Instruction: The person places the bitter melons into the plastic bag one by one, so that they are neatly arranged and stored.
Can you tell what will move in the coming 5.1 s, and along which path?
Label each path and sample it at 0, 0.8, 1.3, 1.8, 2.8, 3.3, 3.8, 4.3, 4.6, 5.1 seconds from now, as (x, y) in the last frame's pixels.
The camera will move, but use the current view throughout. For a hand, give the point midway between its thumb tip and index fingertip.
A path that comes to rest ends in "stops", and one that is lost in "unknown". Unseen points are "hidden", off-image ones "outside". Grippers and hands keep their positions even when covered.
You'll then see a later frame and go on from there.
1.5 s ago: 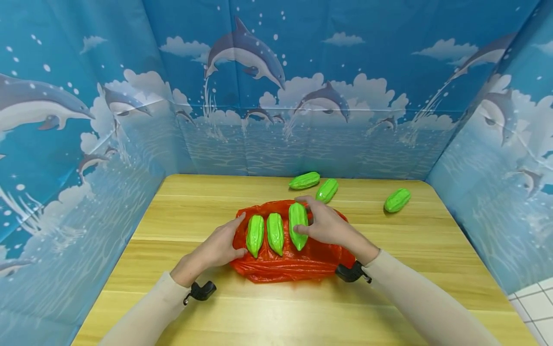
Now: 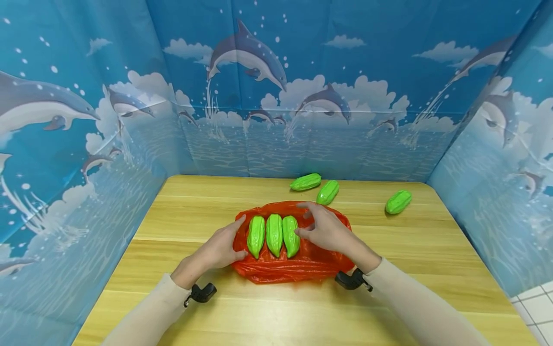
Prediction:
right hand: (304, 217) (320, 203) (346, 191) (370, 190) (399, 194) (411, 193) (412, 191) (411, 193) stops

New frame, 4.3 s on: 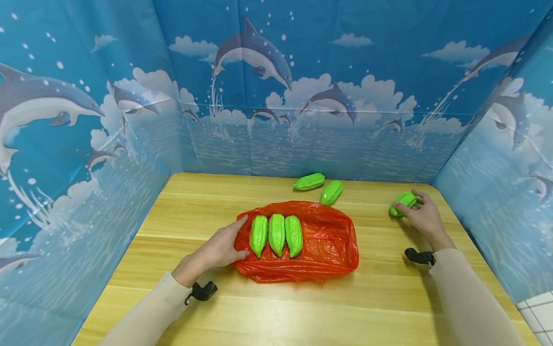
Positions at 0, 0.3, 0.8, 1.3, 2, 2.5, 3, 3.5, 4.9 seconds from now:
green bitter melon: (403, 204) (403, 204) (401, 206) (396, 206) (374, 205) (355, 204) (339, 210) (328, 211) (316, 221)
right hand: (416, 195) (416, 196) (416, 197) (407, 199) (384, 196) (363, 196) (345, 202) (336, 204) (322, 214)

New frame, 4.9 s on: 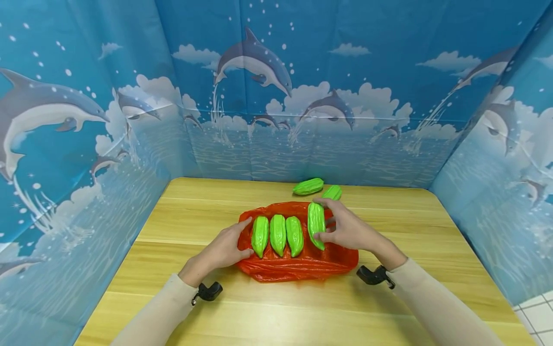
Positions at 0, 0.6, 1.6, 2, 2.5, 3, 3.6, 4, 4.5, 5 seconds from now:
green bitter melon: (316, 225) (313, 231) (313, 234) stops
right hand: (321, 217) (317, 223) (316, 226) (316, 226) (317, 229) (318, 230) (319, 225) (320, 222) (322, 216) (324, 209)

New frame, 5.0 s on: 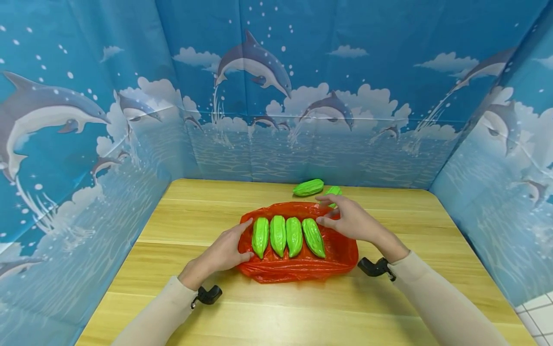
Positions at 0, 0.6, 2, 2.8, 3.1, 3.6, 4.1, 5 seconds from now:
green bitter melon: (333, 195) (333, 195) (330, 197) (334, 198) (337, 199) (342, 199) (345, 197) (348, 190)
right hand: (324, 210) (330, 199) (340, 190) (338, 194) (342, 194) (347, 193) (350, 190) (353, 181)

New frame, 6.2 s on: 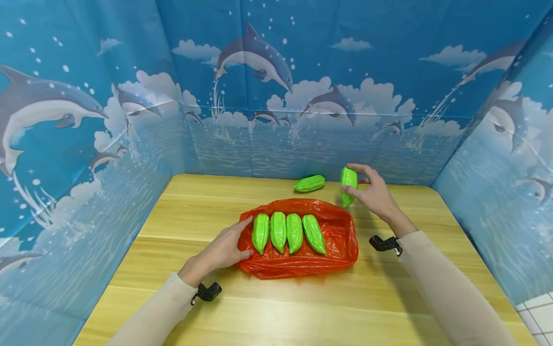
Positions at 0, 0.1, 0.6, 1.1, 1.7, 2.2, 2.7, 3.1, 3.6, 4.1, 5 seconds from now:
green bitter melon: (348, 186) (347, 187) (343, 188) (340, 190) (334, 193) (324, 199) (315, 205) (308, 210) (301, 215) (294, 223) (288, 228)
right hand: (354, 176) (353, 176) (348, 177) (343, 179) (337, 183) (327, 189) (317, 194) (309, 200) (301, 205) (294, 211) (296, 209)

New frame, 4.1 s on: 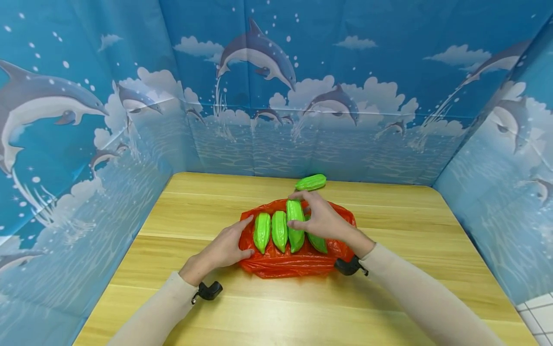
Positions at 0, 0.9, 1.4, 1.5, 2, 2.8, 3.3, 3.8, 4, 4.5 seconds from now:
green bitter melon: (311, 183) (311, 183) (311, 183) (311, 183) (311, 183) (312, 183) (329, 190) (343, 193) (348, 191) (354, 185)
right hand: (296, 211) (298, 208) (315, 192) (318, 190) (332, 179) (326, 183) (337, 192) (353, 193) (357, 189) (367, 178)

